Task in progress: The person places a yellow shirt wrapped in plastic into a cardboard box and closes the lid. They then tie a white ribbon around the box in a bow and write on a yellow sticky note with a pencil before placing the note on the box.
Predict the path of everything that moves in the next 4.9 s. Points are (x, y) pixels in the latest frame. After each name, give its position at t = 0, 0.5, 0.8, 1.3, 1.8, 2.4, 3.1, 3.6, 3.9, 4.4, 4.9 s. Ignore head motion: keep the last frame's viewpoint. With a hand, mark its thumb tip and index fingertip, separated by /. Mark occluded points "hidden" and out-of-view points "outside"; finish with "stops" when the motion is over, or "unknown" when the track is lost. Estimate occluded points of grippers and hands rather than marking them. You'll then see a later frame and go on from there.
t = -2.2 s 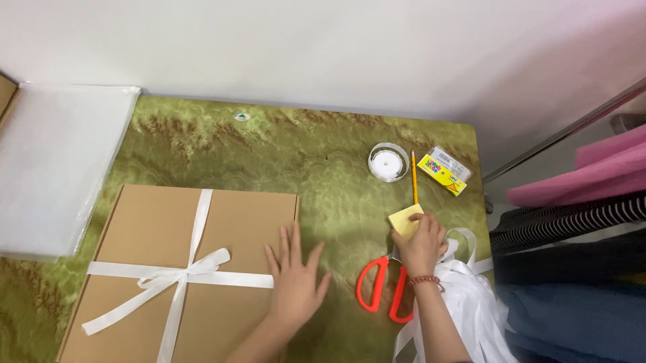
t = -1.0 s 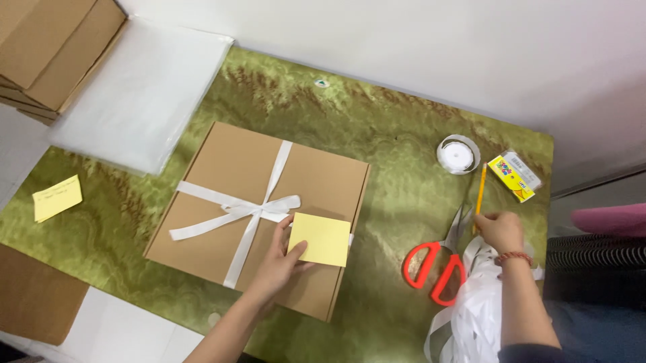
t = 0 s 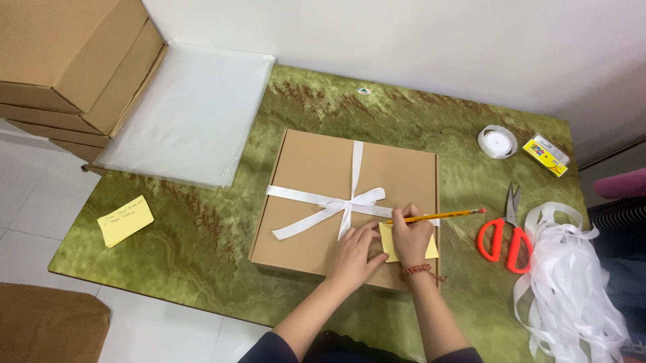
yellow pencil: (435, 216) (438, 216) (439, 217) (439, 219) (440, 219) (443, 221) (448, 221) (451, 221) stops
right hand: (398, 207)/(399, 220) (405, 211)/(403, 226) (405, 211)/(404, 227) (407, 211)/(403, 228) (409, 212)/(405, 229) (414, 212)/(410, 228) (418, 211)/(414, 228) stops

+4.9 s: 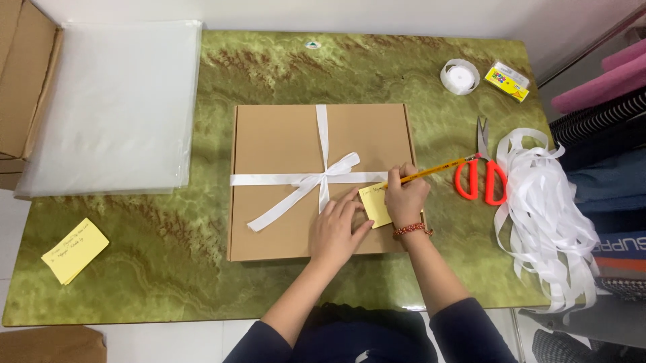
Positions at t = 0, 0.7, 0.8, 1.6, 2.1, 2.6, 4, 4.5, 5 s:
yellow pencil: (431, 170) (433, 173) (432, 174) (434, 177) (434, 174) (438, 170) (439, 173) (448, 169) (446, 173)
right hand: (396, 169)/(393, 184) (399, 171)/(397, 187) (400, 171)/(397, 186) (403, 172)/(399, 189) (402, 165)/(397, 184) (406, 167)/(401, 182) (411, 165)/(406, 182) stops

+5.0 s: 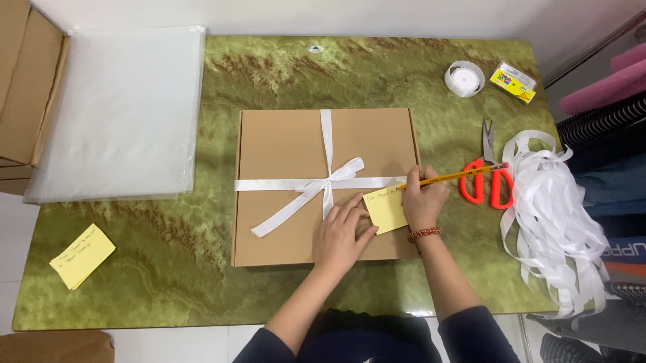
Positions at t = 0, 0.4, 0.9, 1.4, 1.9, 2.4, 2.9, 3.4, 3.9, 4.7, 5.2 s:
yellow pencil: (452, 176) (453, 174) (456, 176) (456, 173) (464, 180) (461, 176) (464, 176) (468, 178) (468, 178) (424, 184) (422, 186)
right hand: (418, 169)/(412, 186) (420, 168)/(414, 184) (423, 169)/(418, 186) (421, 168)/(417, 184) (425, 166)/(418, 187) (429, 167)/(423, 184) (430, 166)/(422, 183) (429, 164)/(420, 181) (433, 166)/(423, 182) (387, 181)/(387, 201) (387, 181)/(388, 200)

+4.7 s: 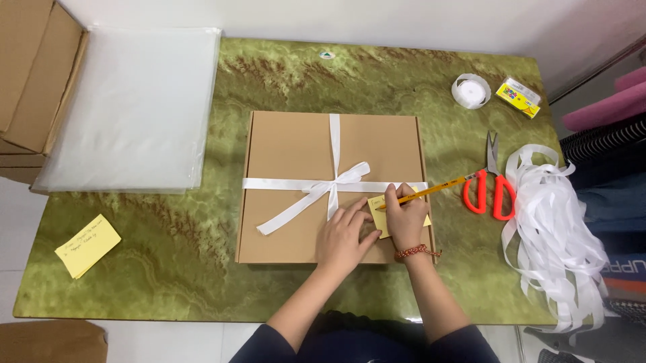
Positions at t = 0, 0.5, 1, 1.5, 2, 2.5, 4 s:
yellow pencil: (429, 191) (427, 193) (427, 190) (435, 189) (446, 195) (445, 202) (438, 182)
right hand: (392, 186)/(392, 206) (393, 186)/(393, 205) (394, 186)/(394, 206) (401, 186)/(401, 204) (397, 179)/(400, 183) (393, 184)/(400, 187) (397, 184)/(397, 203)

